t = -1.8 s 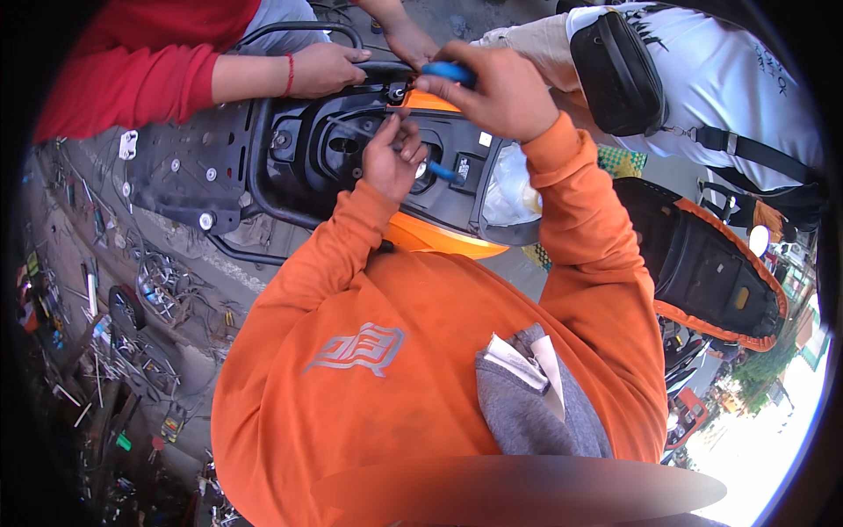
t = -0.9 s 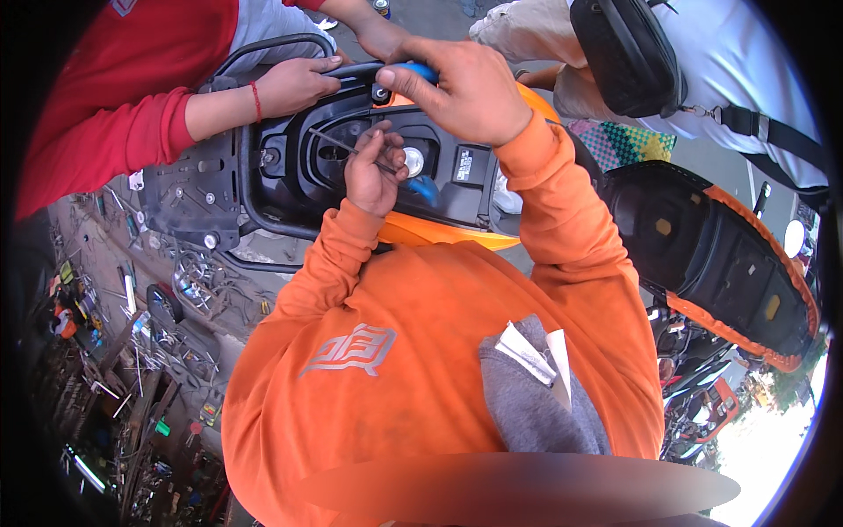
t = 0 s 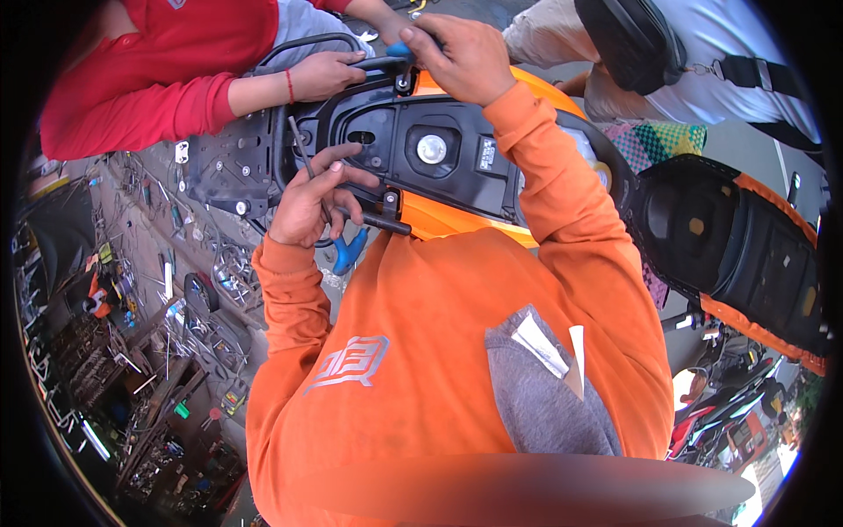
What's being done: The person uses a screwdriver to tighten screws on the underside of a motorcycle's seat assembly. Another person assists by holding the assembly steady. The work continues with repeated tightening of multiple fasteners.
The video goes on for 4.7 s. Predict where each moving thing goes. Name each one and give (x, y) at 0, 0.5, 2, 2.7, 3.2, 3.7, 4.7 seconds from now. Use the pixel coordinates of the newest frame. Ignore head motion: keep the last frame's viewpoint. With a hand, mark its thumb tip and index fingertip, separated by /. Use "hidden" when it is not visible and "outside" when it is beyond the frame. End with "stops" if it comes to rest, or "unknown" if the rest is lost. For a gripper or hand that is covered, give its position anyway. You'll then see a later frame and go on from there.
blue T-handle hex key: (400, 51) (399, 49) (382, 55) (389, 54) (388, 52) (403, 62) hidden
blue T-handle hex key: (331, 217) (352, 229) (349, 139) (366, 115) (373, 127) (370, 129) (389, 86)
left hand: (336, 160)/(357, 151) (361, 177)/(378, 162) (358, 98)/(366, 77) (390, 67)/(394, 72) (381, 74)/(388, 75) (403, 65)/(409, 63) outside/(413, 4)
right hand: (402, 37)/(410, 34) (396, 37)/(403, 32) (397, 22)/(404, 16) (387, 61)/(396, 38) (377, 53)/(388, 29) (415, 67)/(393, 48) (401, 73)/(386, 69)

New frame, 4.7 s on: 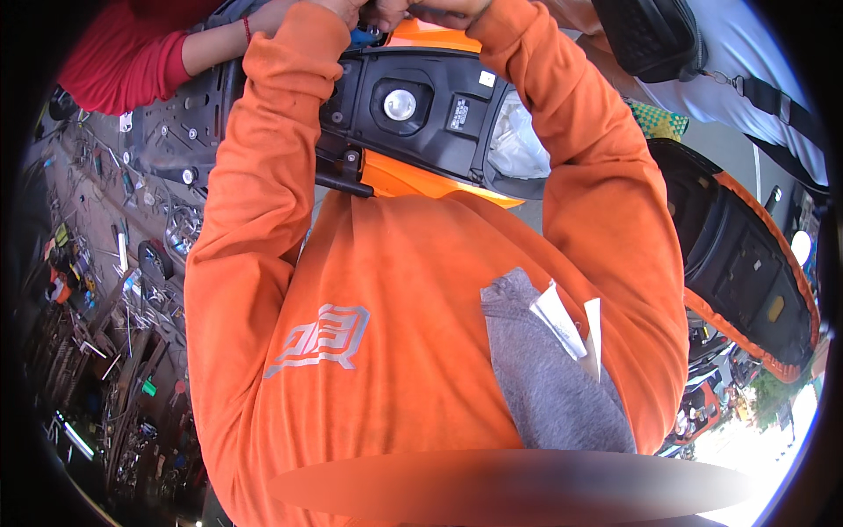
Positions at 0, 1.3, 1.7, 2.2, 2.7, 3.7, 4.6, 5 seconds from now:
blue T-handle hex key: hidden (375, 27) (347, 23) (398, 32) (434, 40) (399, 19) (369, 55) (355, 54)
blue T-handle hex key: (361, 36) (309, 115) (327, 95) (378, 106) (397, 96) hidden (390, 97) (390, 97)
left hand: outside (288, 65)/(305, 65) (264, 77)/(298, 64) (333, 80)/(363, 79) (380, 79)/(382, 82) (505, 67)/(507, 56) (356, 102)/(352, 118) (314, 91)/(314, 119)
right hand: (378, 22)/(361, 17) (387, 36)/outside (367, 16)/outside outside (423, 49)/(427, 36) (394, 33)/(389, 14) (373, 26)/(382, 6) (358, 30)/(386, 5)

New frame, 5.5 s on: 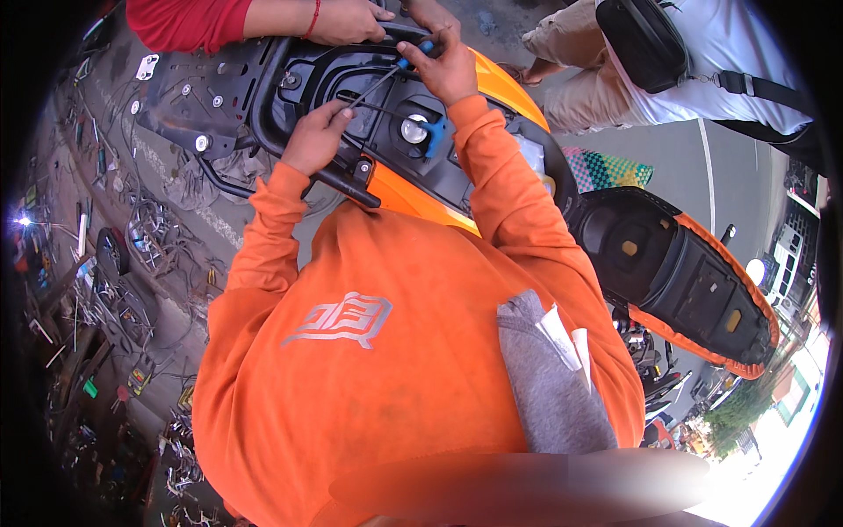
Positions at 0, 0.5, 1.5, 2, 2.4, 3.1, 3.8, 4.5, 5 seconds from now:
blue T-handle hex key: (393, 72) (390, 68) (405, 76) (433, 47) (389, 38) (441, 47) (434, 50) (392, 69) (431, 57)
left hand: (353, 111)/(353, 110) (365, 95)/(335, 103) (381, 109)/(371, 125) (513, 105)/(511, 102) (321, 43)/(312, 52) (506, 130)/(505, 121) (526, 86)/(525, 83) (360, 80)/(345, 108) (473, 119)/(474, 134)
right hand: (401, 47)/(425, 35) (402, 43)/(421, 44) (405, 52)/(419, 45) (419, 58)/(419, 39) (407, 25)/(424, 23) (428, 52)/(433, 38) (427, 59)/(419, 48) (407, 43)/(419, 44) (415, 59)/(414, 56)

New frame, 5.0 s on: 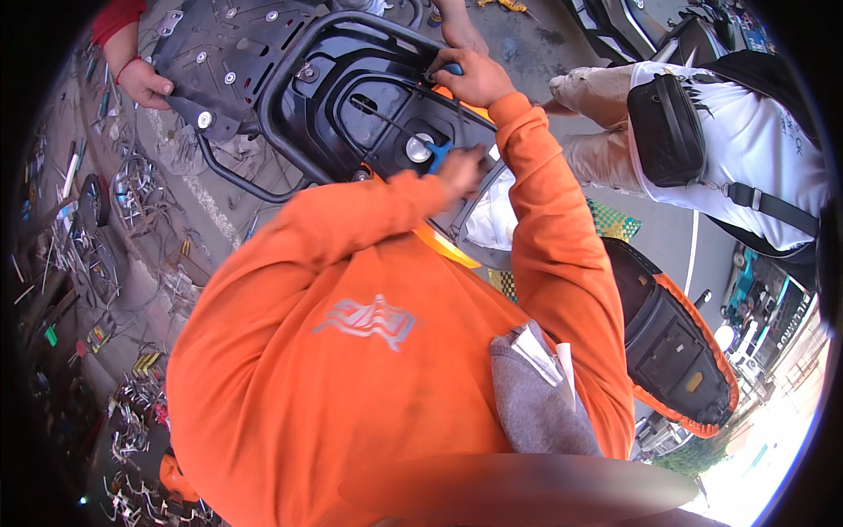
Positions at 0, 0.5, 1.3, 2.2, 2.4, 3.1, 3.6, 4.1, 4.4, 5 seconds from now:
blue T-handle hex key: (453, 79) (417, 61) (474, 73) (441, 64) stops
left hand: (479, 149)/(477, 164) (361, 52)/(348, 55) (487, 187)/(481, 159) (445, 94)/(443, 70) (444, 95)/(444, 75) (462, 154)/(456, 155) (447, 120)/(449, 108) (446, 108)/(444, 110) (460, 146)/(458, 148) (460, 147)/(455, 151)
right hand: (437, 78)/(436, 74) (435, 41)/(458, 50) (456, 71)/(462, 64) (444, 72)/(443, 56) (440, 77)/(438, 59) (435, 76)/(438, 61) stops

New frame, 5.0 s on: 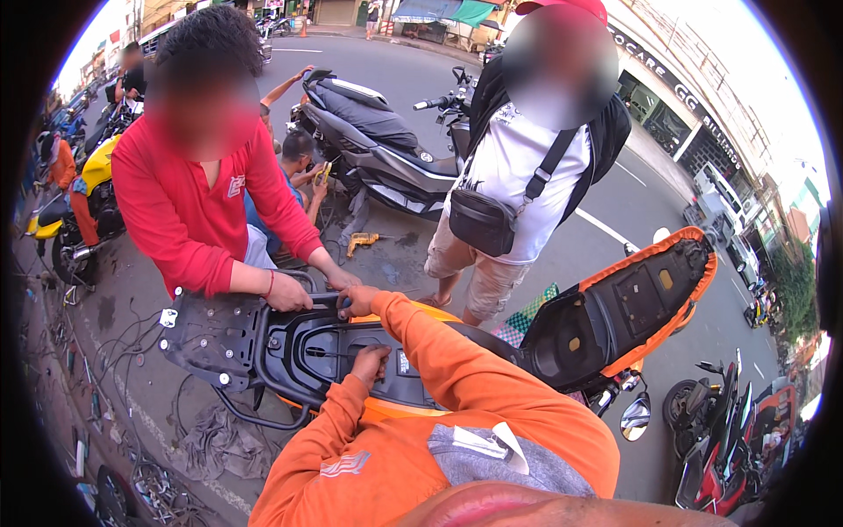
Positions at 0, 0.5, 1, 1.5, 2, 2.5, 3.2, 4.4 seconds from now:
blue T-handle hex key: (345, 304) (350, 300) (343, 306) (347, 306) (348, 303) (346, 303) (349, 304) (336, 324)
left hand: (388, 348)/(388, 352) (368, 337)/(346, 324) (383, 340)/(385, 345) (390, 348)/(391, 352) (392, 347)/(392, 348) (396, 338)/(399, 337) (402, 294)/(409, 287) (316, 354)/(310, 365)
right hand: (343, 317)/(340, 308) (346, 313)/(342, 304) (343, 319)/(340, 303) (348, 309)/(350, 295) (342, 315)/(347, 298) (341, 315)/(346, 300) (344, 317)/(341, 316) (332, 300)/(343, 300)

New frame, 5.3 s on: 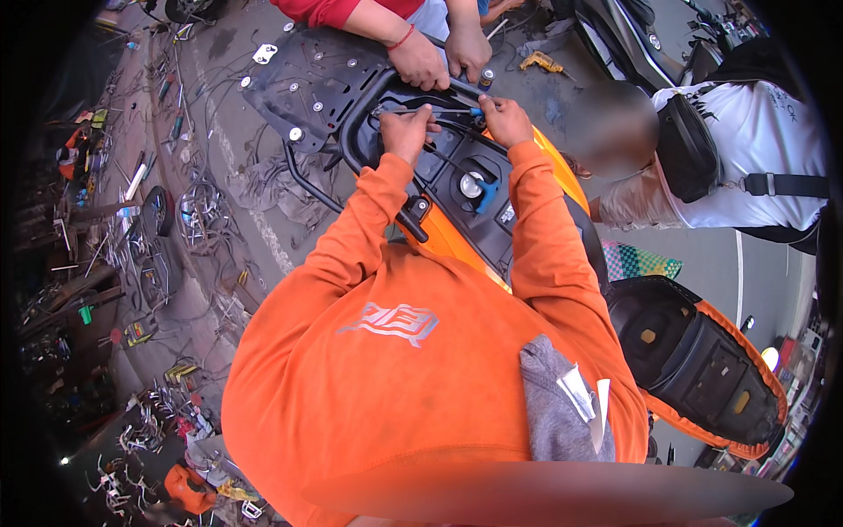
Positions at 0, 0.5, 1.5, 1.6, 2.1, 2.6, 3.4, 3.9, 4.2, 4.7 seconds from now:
blue T-handle hex key: (458, 112) (469, 102) (500, 127) (501, 127) (508, 125) (514, 150) (466, 113) (514, 137) (517, 127) (512, 125)
left hand: (427, 106)/(430, 116) (445, 84)/(436, 90) (534, 64)/(518, 63) (538, 67)/(530, 66) (577, 145)/(574, 143) (544, 213)/(536, 210) (386, 110)/(396, 108) (507, 227)/(505, 221) (550, 221)/(540, 217) (562, 187)/(567, 188)
right hand: (480, 96)/(486, 109) (480, 102)/(484, 119) (479, 131)/(493, 119) (478, 135)/(492, 120) (594, 157)/(589, 150) (485, 116)/(488, 113) (484, 101)/(485, 119) (499, 111)/(501, 104) (495, 124)/(495, 119) (491, 127)/(486, 122)

